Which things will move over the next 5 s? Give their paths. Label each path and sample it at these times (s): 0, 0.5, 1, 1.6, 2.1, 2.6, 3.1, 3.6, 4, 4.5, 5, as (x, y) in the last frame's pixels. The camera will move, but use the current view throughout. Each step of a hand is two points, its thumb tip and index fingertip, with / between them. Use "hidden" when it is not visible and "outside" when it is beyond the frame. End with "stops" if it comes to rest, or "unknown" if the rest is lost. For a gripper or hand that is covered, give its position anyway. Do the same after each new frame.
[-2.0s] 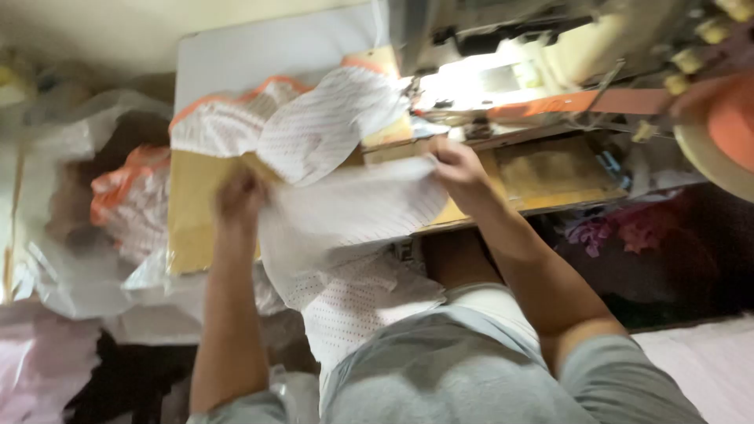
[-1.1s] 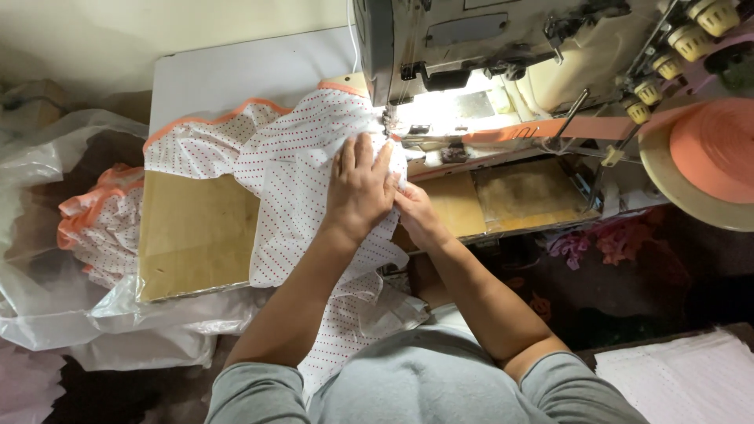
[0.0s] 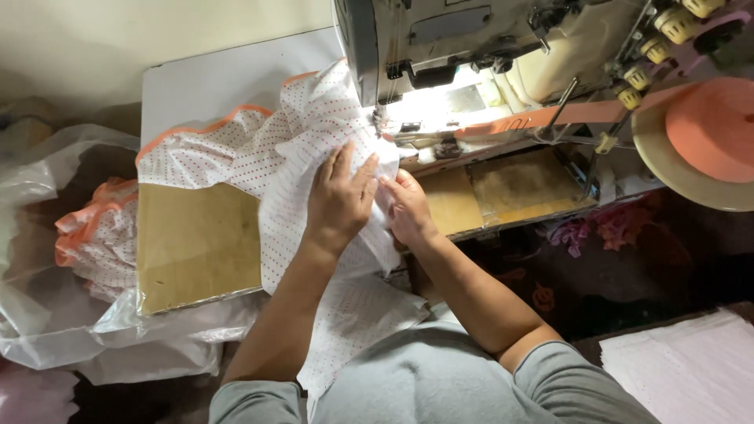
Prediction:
white dotted fabric piece: (324, 194) (328, 179) (317, 180) (336, 167) (345, 187) (346, 182) (315, 157) (299, 152) (288, 149) stops
white dotted fabric piece: hidden hidden hidden hidden hidden hidden hidden hidden (308, 329) (332, 350) (322, 219)
left hand: (373, 180)/(375, 156) (365, 128)/(344, 101) (386, 175)/(384, 149) (384, 180)/(397, 168) (360, 276)/(372, 259) (331, 230)/(352, 228) (375, 177)/(373, 151) (350, 127)/(327, 111) (326, 347)/(327, 337) (317, 318)/(322, 316) (220, 198)/(223, 198)
right hand: (379, 174)/(379, 172) (380, 180)/(375, 177) (378, 192)/(373, 194) (379, 182)/(374, 177) (380, 164)/(371, 179) (410, 189)/(409, 186) (379, 185)/(381, 181) (374, 208)/(371, 212) (364, 313)/(363, 316) (354, 318)/(354, 322) (408, 178)/(410, 141)

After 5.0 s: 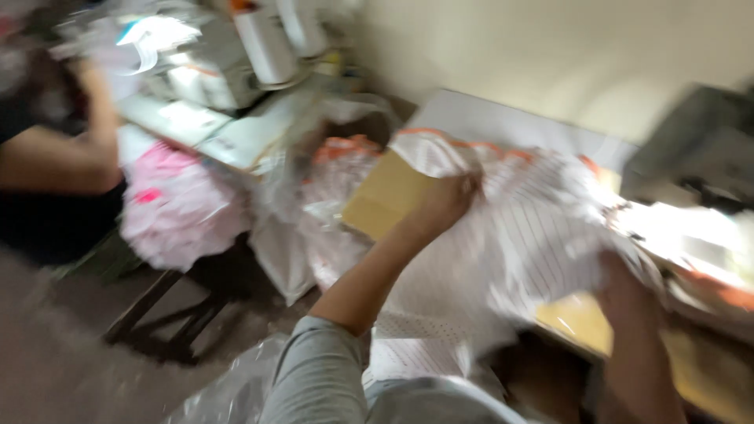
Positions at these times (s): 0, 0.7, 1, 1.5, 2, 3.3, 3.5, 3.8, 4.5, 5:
white dotted fabric piece: (507, 253) (498, 252) (512, 244) (543, 248) (531, 241) (535, 218) (549, 215) (556, 205) (540, 192) (535, 191)
left hand: (472, 186)/(473, 187) (587, 266)/(597, 243) (586, 244)/(595, 222) (536, 294)/(550, 278) (582, 256)/(590, 242) (585, 228)/(593, 208) (565, 261)/(569, 249) (531, 222)/(530, 232) (585, 234)/(585, 201) (522, 260)/(530, 258)
right hand: (596, 280)/(619, 254) (559, 274)/(564, 272) (560, 276)/(566, 273) (599, 272)/(592, 280) (572, 258)/(570, 261) (565, 274)/(558, 278) (586, 269)/(578, 277) (589, 267)/(587, 269) (574, 260)/(563, 265) (502, 339)/(499, 348)

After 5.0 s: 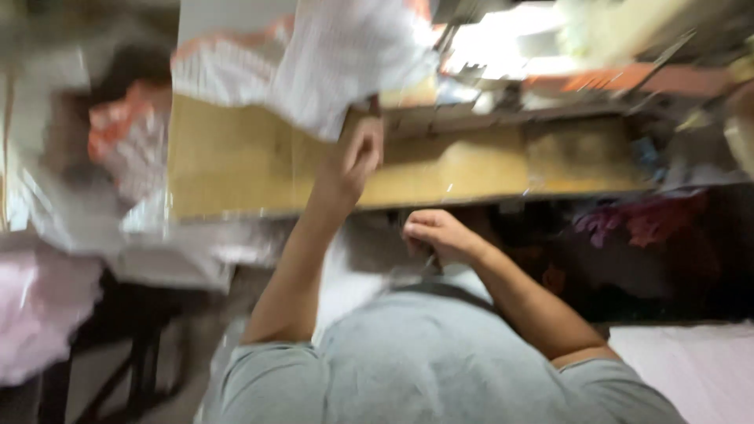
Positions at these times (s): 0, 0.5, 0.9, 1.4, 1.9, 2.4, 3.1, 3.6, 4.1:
white dotted fabric piece: hidden (341, 269) (353, 207) (353, 130) (354, 122) (388, 126) (348, 113) (378, 97) (367, 105)
left hand: (376, 149)/(385, 139) (339, 252)/(335, 258) (270, 163)/(269, 172) (440, 127)/(429, 104) (433, 83)/(421, 50) (395, 173)/(394, 178) (429, 77)/(424, 42) (370, 109)/(347, 67) (315, 168)/(286, 124)
right hand: (402, 230)/(404, 239) (349, 278)/(357, 266) (440, 142)/(434, 122) (425, 142)/(429, 134) (419, 141)/(418, 137) (458, 116)/(457, 119) (442, 111)/(440, 115) (435, 137)/(427, 118) (431, 141)/(426, 126)

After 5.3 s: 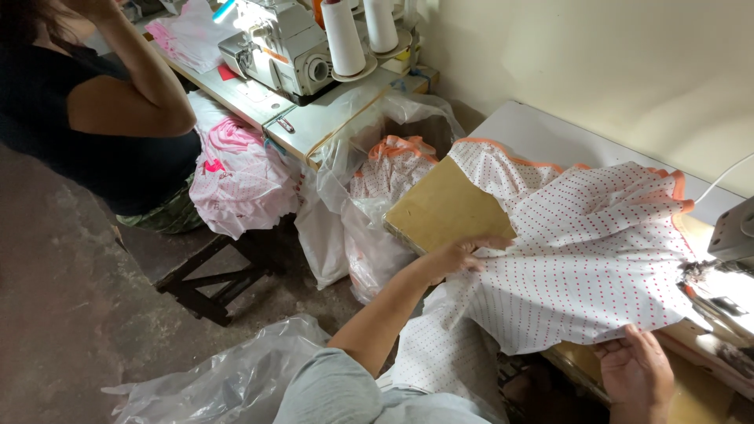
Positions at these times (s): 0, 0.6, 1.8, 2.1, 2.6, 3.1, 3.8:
white dotted fabric piece: (583, 259) (549, 260) (569, 263) (568, 271) (578, 265) (581, 266) (574, 230)
left hand: (481, 272)/(511, 245) (603, 313)/(640, 307) (582, 346)/(607, 333) (558, 344)/(581, 338) (576, 319)/(606, 324) (563, 294)/(591, 306) (657, 322)/(675, 316)
right hand: (626, 327)/(629, 340) (615, 328)/(616, 329) (653, 337)/(649, 337) (649, 347)/(648, 348) (648, 332)/(674, 333) (686, 351)/(680, 342) (623, 318)/(623, 314)

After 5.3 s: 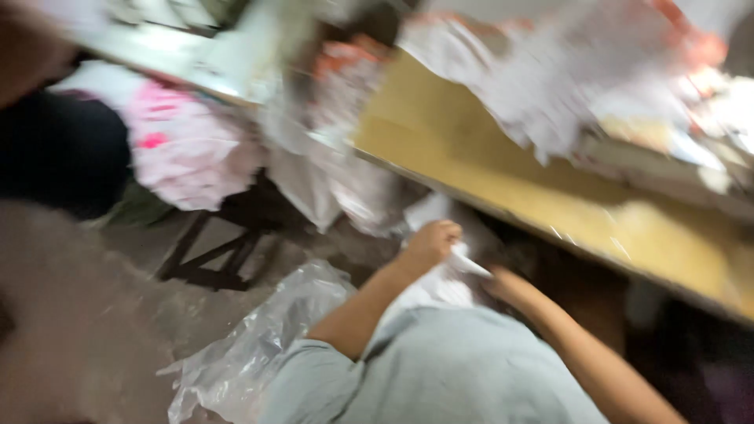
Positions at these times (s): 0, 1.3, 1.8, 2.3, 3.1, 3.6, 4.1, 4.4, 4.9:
white dotted fabric piece: (445, 277) (539, 160) (538, 167) (539, 163) (530, 161) (527, 163) (526, 156) (533, 164) (565, 166)
left hand: (453, 240)/(455, 244) (663, 179)/(686, 146) (661, 147)/(679, 114) (659, 147)/(681, 114) (659, 140)/(681, 106) (660, 140)/(683, 107) (665, 139)/(680, 109) (633, 162)/(657, 150) (655, 182)/(684, 161)
right hand: (477, 285)/(480, 278) (621, 191)/(625, 191) (614, 195)/(605, 192) (611, 202)/(605, 210) (607, 206)/(605, 212) (625, 198)/(620, 190) (610, 197)/(601, 196) (594, 206)/(596, 198) (616, 211)/(618, 216)

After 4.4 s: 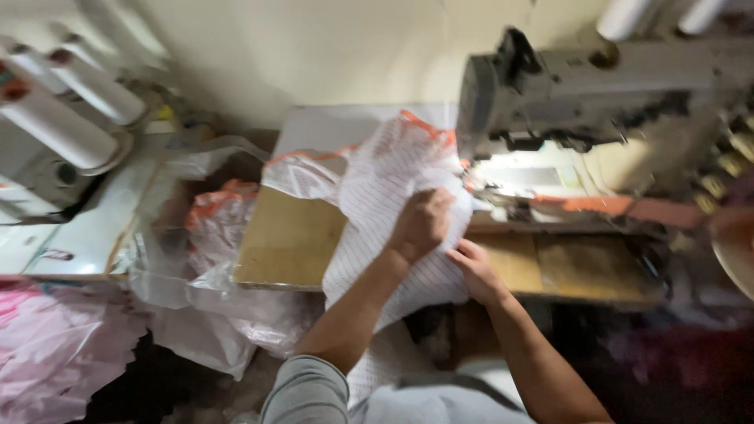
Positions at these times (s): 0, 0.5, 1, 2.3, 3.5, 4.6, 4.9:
white dotted fabric piece: (389, 236) (408, 230) (413, 228) (403, 214) (411, 180) (412, 178) (389, 199)
dotted fabric with orange trim: (306, 173) (306, 173) (306, 173) (306, 173) (306, 173) (298, 180) (252, 211)
left hand: (447, 213)/(456, 201) (463, 222)/(472, 203) (410, 201)/(416, 205) (467, 223)/(472, 206) (457, 221)/(463, 204) (388, 169)/(385, 162) (270, 193)/(258, 186)
right hand: (442, 251)/(442, 244) (456, 249)/(459, 252) (465, 222)/(467, 222) (448, 239)/(447, 239) (453, 217)/(459, 220) (440, 262)/(441, 257) (438, 265)/(437, 264)

